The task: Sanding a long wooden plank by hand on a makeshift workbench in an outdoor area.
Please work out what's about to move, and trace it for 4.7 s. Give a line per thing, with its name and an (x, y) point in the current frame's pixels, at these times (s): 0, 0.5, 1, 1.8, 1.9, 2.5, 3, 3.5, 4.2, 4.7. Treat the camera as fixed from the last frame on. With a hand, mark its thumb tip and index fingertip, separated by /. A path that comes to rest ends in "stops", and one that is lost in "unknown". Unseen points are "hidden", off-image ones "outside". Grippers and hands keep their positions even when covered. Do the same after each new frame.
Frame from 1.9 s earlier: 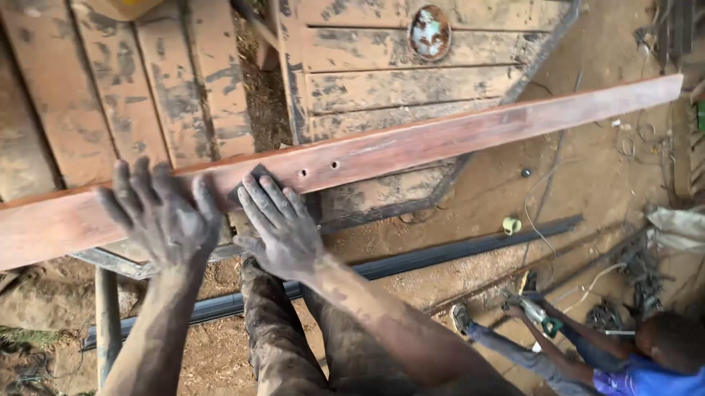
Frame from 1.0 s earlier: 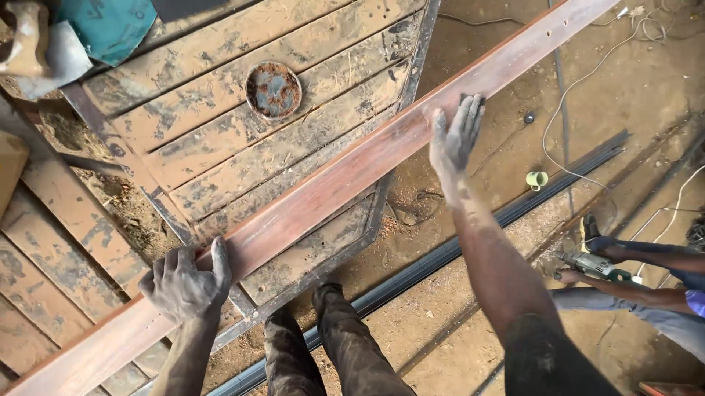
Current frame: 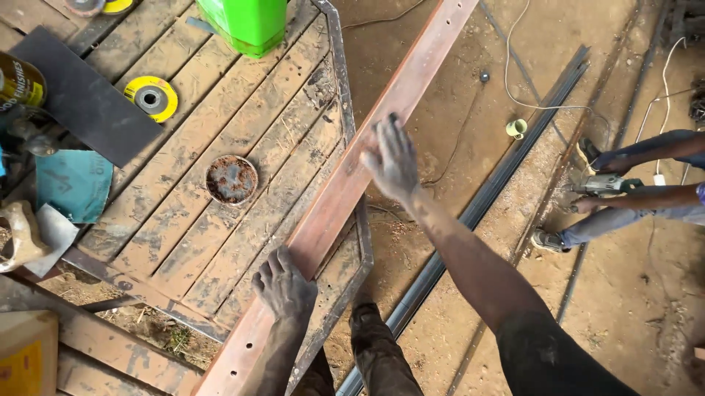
long reddish wooden plank: (339, 192) (310, 235) (300, 242) (312, 215) (309, 214) (319, 205) (322, 210) (324, 204) (336, 183) (389, 100)
small dark sandpaper piece: (390, 124) (334, 189) (334, 186) (401, 46) (365, 111) (344, 167) (356, 157) (379, 117) (386, 96) (446, 4)
left hand: (307, 284)/(279, 245) (273, 338)/(252, 301) (261, 241)/(280, 259) (272, 227)/(280, 254) (274, 229)/(277, 255) (283, 234)/(281, 253) (285, 238)/(283, 257) (278, 231)/(281, 256) (292, 209)/(289, 222) (363, 109)/(348, 142)
right hand: (367, 148)/(379, 118) (307, 229)/(311, 194) (310, 223)/(315, 188) (372, 63)/(406, 36) (333, 145)/(353, 103) (326, 196)/(337, 142) (334, 186)/(345, 135) (351, 148)/(373, 100) (366, 138)/(375, 90) (419, 20)/outside

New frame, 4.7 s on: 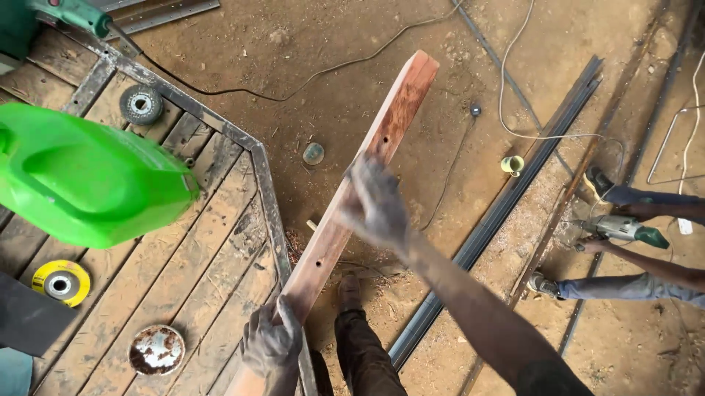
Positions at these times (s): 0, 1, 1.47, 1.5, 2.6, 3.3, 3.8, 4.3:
long reddish wooden plank: (303, 284) (313, 263) (308, 266) (307, 268) (306, 272) (293, 284) (238, 377) outside
small dark sandpaper piece: (363, 169) (406, 74) (409, 54) (405, 65) (352, 168) (321, 224) (338, 220) (364, 185)
left hand: (277, 292)/(273, 303) (282, 288)/(272, 300) (281, 291)/(271, 301) (280, 291)/(271, 302) (280, 291)/(272, 302) (268, 290)/(271, 302) (265, 300)/(265, 314) (235, 370)/(234, 370)
right hand: (331, 195)/(354, 140) (369, 99)/(409, 60) (367, 88)/(411, 53) (364, 89)/(409, 54) (307, 220)/(324, 188) (282, 270)/(295, 241) (303, 246)/(305, 236) (336, 201)/(353, 183)

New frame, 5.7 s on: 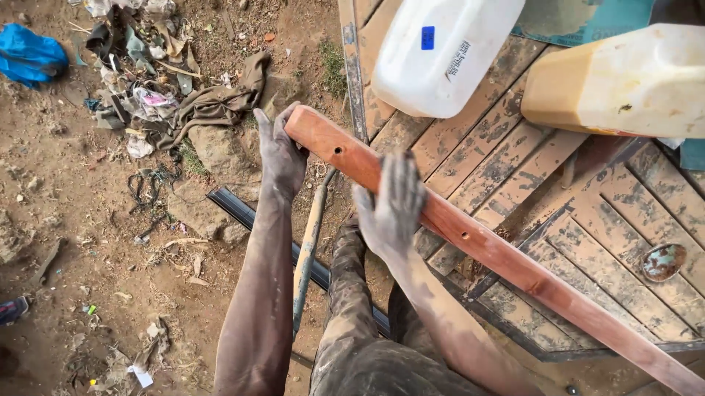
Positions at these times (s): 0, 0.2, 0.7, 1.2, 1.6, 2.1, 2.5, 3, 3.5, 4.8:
long reddish wooden plank: (496, 255) (481, 252) (455, 253) (463, 253) (460, 255) (477, 265) (501, 270) (534, 279) (594, 315) (659, 357)
small dark sandpaper piece: (405, 176) (382, 167) (342, 138) (318, 118) (336, 133) (329, 132) (385, 185) (565, 300) (573, 297) (680, 363)
left hand: (257, 111)/(299, 97) (257, 113)/(297, 100) (242, 100)/(312, 104) (229, 104)/(254, 82) (241, 109)/(309, 115) (244, 109)/(308, 110) (295, 108)/(328, 127) (362, 134)/(316, 111) (399, 174)/(351, 149) (679, 357)/(664, 330)
right hand: (355, 184)/(387, 152) (317, 199)/(357, 153) (327, 180)/(305, 138) (306, 166)/(278, 121) (318, 172)/(301, 131) (306, 168)/(288, 127) (350, 211)/(359, 167) (507, 290)/(571, 291) (527, 296)/(563, 281) (641, 350)/(684, 350)

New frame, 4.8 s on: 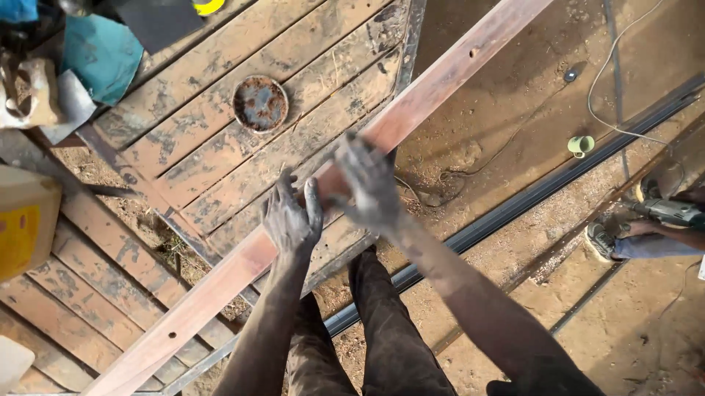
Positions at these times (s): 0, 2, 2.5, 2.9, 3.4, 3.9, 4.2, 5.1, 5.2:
long reddish wooden plank: (328, 185) (458, 60) (470, 48) (449, 56) (330, 173) (198, 308) (134, 374) outside outside
small dark sandpaper piece: (355, 151) outside outside outside (387, 113) (249, 247) outside outside outside
right hand: (325, 193)/(330, 149) outside outside outside (350, 148)/(357, 122) (227, 268)/(233, 249) outside outside outside

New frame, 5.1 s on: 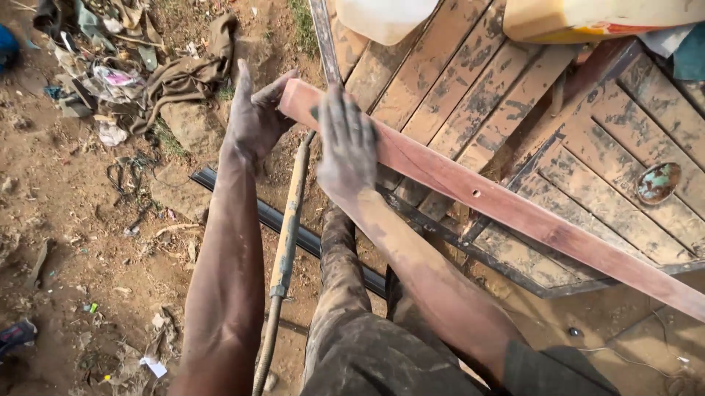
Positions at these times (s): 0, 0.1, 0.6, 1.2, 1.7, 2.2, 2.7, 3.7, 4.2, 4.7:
long reddish wooden plank: (512, 211) (514, 211) (557, 217) (580, 229) (563, 213) (513, 191) (497, 193) (480, 196) stops
small dark sandpaper piece: (333, 116) (445, 172) (445, 164) (449, 187) (528, 196) (464, 163) (424, 148) (323, 103) (338, 123) (395, 145)
left hand: (240, 68)/(302, 77) (261, 68)/(300, 78) (328, 88)/(322, 85) (339, 93)/(308, 109) (339, 90)/(313, 102) (291, 85)/(307, 88) (303, 84)/(308, 80) (301, 79)/(318, 90) (286, 80)/(307, 92) (313, 81)/(314, 72)
right hand: (338, 155)/(334, 105) (413, 188)/(438, 151) (400, 182)/(444, 149) (427, 214)/(454, 170) (474, 171)/(511, 163) (406, 178)/(444, 136) (381, 175)/(401, 128) (340, 150)/(328, 109) (348, 150)/(335, 109) (396, 161)/(376, 141)

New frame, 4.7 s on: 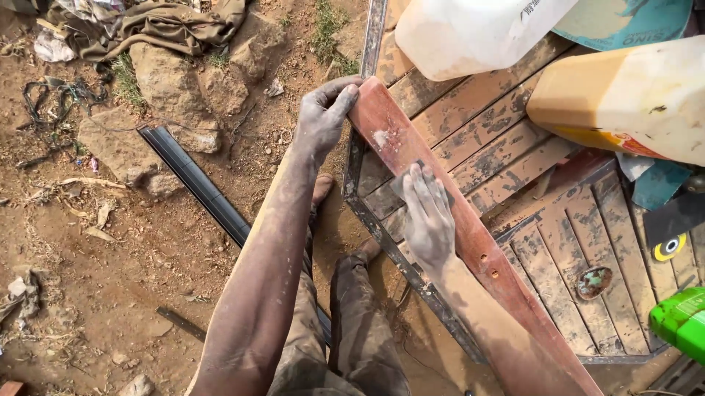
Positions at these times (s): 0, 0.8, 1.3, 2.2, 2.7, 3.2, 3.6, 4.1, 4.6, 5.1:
long reddish wooden plank: (490, 267) (497, 270) (497, 270) (504, 264) (511, 263) (519, 259) (522, 265) (522, 269) (524, 291) (532, 313)
small dark sandpaper piece: (416, 183) (395, 165) (415, 152) (419, 161) (416, 166) (428, 139) (452, 170) (538, 280) (539, 296) (503, 282)
left hand: (360, 87)/(363, 79) (365, 89)/(370, 88) (340, 77)/(357, 89) (384, 120)/(365, 89) (350, 80)/(367, 93) (359, 49)/(375, 99) (379, 119)/(375, 95) (382, 118)/(381, 97) (455, 149)/(439, 127) (489, 212)/(470, 202)
right hand: (411, 198)/(400, 172) (402, 186)/(391, 159) (375, 180)/(408, 136) (381, 177)/(425, 146) (366, 173)/(414, 144) (379, 160)/(431, 124) (398, 180)/(449, 146) (503, 261)/(535, 261) (517, 276)/(542, 280) (480, 291)/(512, 272)

